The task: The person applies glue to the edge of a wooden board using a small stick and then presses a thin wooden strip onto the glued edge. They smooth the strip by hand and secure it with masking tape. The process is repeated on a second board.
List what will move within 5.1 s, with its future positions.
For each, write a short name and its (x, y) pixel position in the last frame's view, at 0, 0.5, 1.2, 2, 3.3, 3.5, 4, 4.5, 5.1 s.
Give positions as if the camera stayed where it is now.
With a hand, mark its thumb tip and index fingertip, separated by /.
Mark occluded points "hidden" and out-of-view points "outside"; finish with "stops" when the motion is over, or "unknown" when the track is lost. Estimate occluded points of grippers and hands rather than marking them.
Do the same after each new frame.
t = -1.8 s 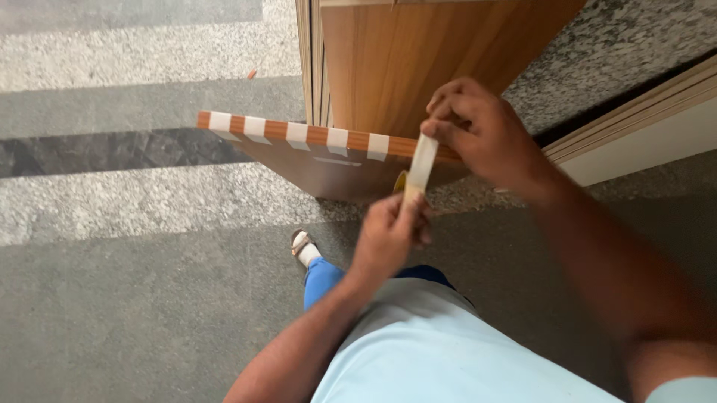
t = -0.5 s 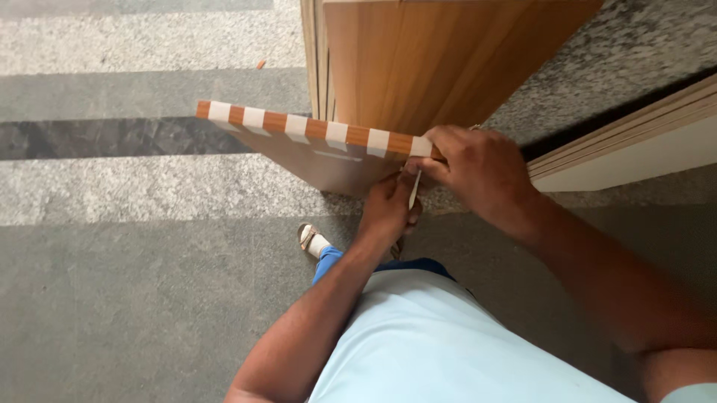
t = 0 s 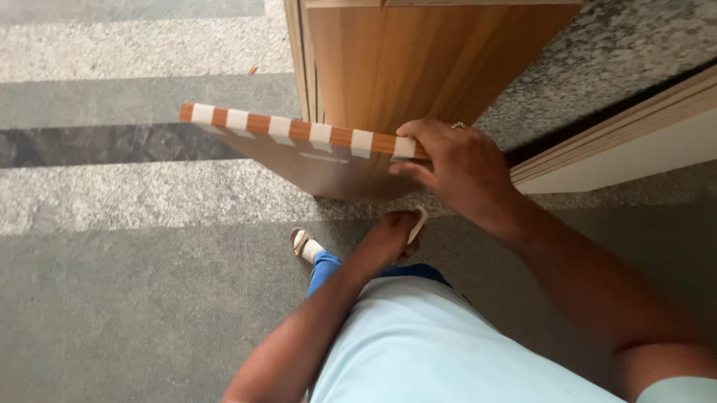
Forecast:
wooden board: (334, 160) (336, 163) (349, 162) (346, 162) (350, 167) stops
masking tape roll: (413, 226) (414, 216) (427, 190) (425, 194) (436, 219) (445, 221) (449, 209) (445, 196) (442, 205)
left hand: (417, 211)/(421, 233) (427, 224)/(428, 228) (438, 193)/(444, 220) (424, 176)/(433, 208) (425, 189)/(437, 208) (451, 224)/(457, 231) (460, 205)/(467, 232) (448, 199)/(461, 222) (446, 183)/(453, 211)
right hand: (394, 172)/(415, 145) (395, 162)/(414, 142) (444, 115)/(448, 122) (421, 141)/(421, 146) (412, 179)/(433, 146) (428, 190)/(438, 133) (469, 137)/(470, 141) (459, 122)/(467, 134) (439, 145)/(409, 144)

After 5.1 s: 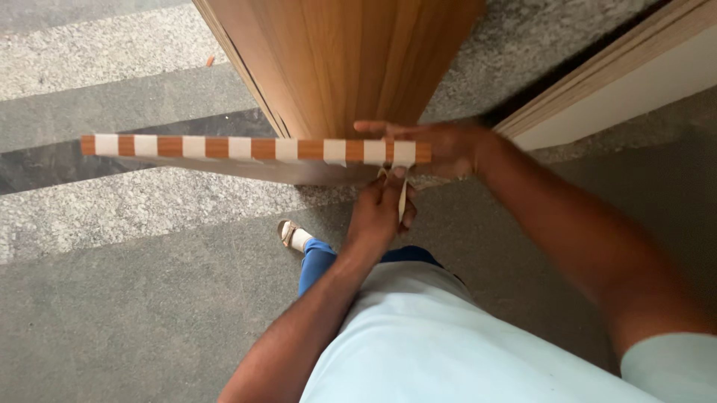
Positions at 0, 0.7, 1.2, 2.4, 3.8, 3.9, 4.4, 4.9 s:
wooden board: (297, 166) (298, 170) (294, 170) (251, 179) (285, 182) (292, 184) (259, 183) (277, 173)
masking tape roll: (397, 193) (392, 195) (364, 201) (36, 175) outside outside outside hidden
left hand: (400, 168)/(413, 195) (385, 173)/(405, 195) (382, 209)/(375, 211) (112, 164)/(33, 128) (304, 157)/(308, 132) (300, 158)/(302, 127) (96, 173)/(35, 155) (206, 164)/(204, 147)
right hand: (388, 128)/(362, 129) (389, 169)/(398, 145) (377, 180)/(380, 136) (377, 166)/(393, 132) (335, 167)/(367, 133) (335, 166)/(365, 131) (276, 192)/(282, 137) (162, 151)/(168, 125)

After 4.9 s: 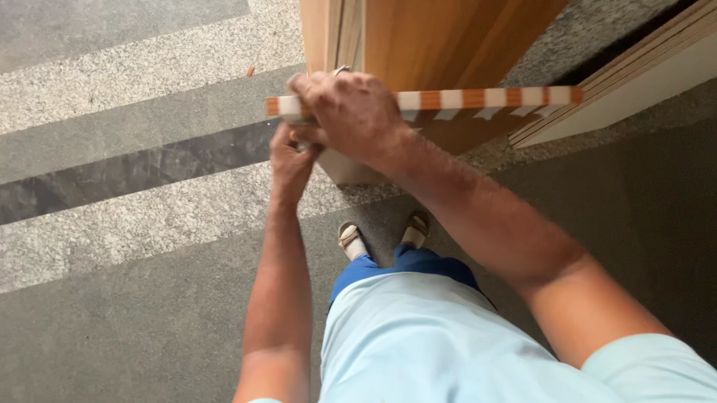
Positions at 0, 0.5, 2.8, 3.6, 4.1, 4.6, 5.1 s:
wooden board: (414, 129) (466, 144) (370, 237) (473, 179) (452, 125) (472, 103) (472, 106)
left hand: (328, 135)/(319, 121) (380, 163)/(377, 144) unknown
right hand: (304, 118)/(309, 92) (411, 144)/(443, 120) (579, 206)/(578, 201) (523, 175)/(523, 156) (609, 87)/(595, 80) (611, 38)/(581, 58) (602, 41)/(570, 47)

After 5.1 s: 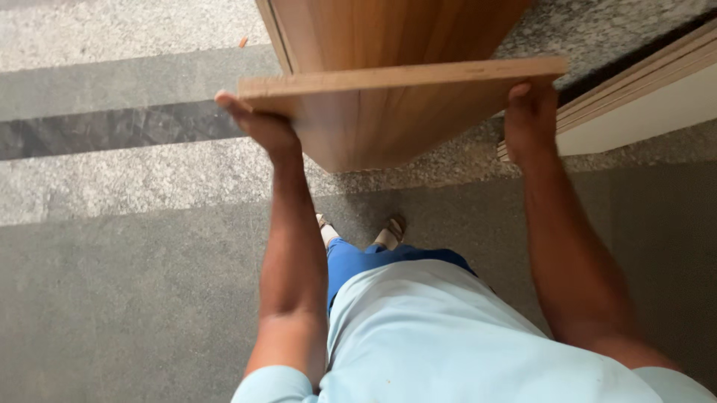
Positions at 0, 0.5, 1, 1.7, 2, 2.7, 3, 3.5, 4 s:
wooden board: (387, 118) (383, 114) (368, 117) (377, 116) (383, 117) (371, 113) (367, 122) (383, 115) (383, 123)
left hand: (199, 94)/(248, 72) (325, 118)/(268, 68) (250, 112)/(188, 71) (567, 141)/(535, 63) (580, 156)/(555, 63) (297, 93)/(226, 47) (350, 116)/(290, 55) (351, 113)/(294, 47) (346, 117)/(293, 58)
right hand: (519, 67)/(504, 67) (491, 76)/(482, 58) (490, 80)/(482, 53) (486, 68)/(475, 36) (499, 57)/(479, 30) (517, 39)/(524, 8) (375, 128)/(389, 60) (499, 80)/(566, 15) (457, 93)/(496, 42)

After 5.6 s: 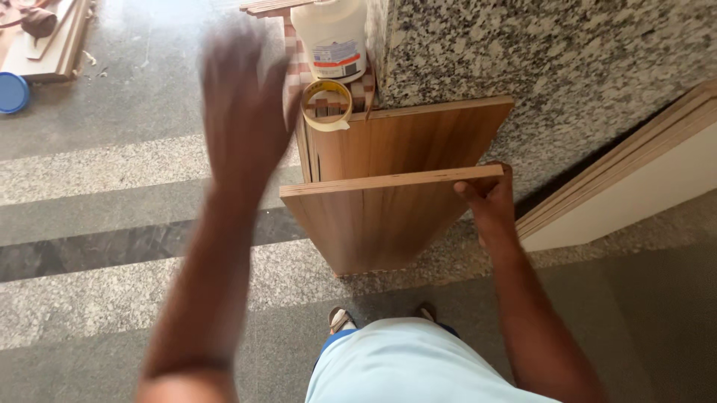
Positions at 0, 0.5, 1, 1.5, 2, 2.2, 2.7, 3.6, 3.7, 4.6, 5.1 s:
small glue stick: (274, 6) (275, 15) (275, 23) (276, 31) (289, 38) (276, 12) (267, 16) (249, 24) (270, 31) (310, 150) (294, 217)
left hand: (306, 95)/(287, 63) (266, 34)/(257, 23) unknown

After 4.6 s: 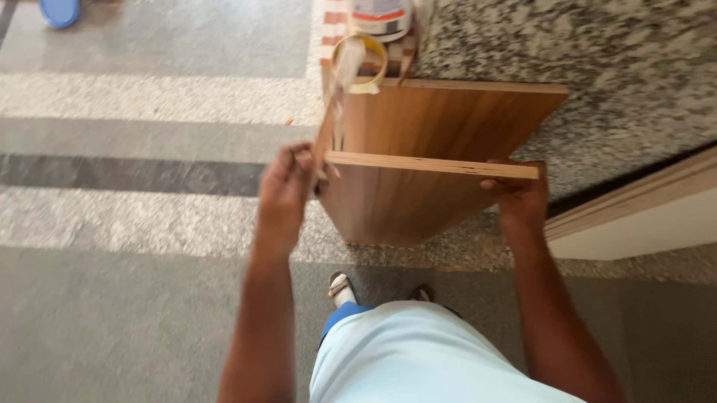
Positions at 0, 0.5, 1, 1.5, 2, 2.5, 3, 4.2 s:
small glue stick: (334, 112) (308, 179) (349, 202) (306, 186) (283, 177) (317, 206) (293, 190) (339, 191)
left hand: (307, 153)/(320, 153) (316, 208)/(302, 193) (346, 240)/(335, 220) (299, 227)/(285, 209) (284, 220)/(269, 202) (315, 249)/(304, 230) (287, 233)/(276, 215) (326, 239)/(325, 218)
right hand: (481, 179)/(508, 169) (482, 181)/(510, 171) (479, 184)/(508, 176) (477, 184)/(508, 175) (477, 184)/(506, 176) (477, 184)/(507, 177) (477, 182)/(505, 174) (471, 191)/(496, 183)

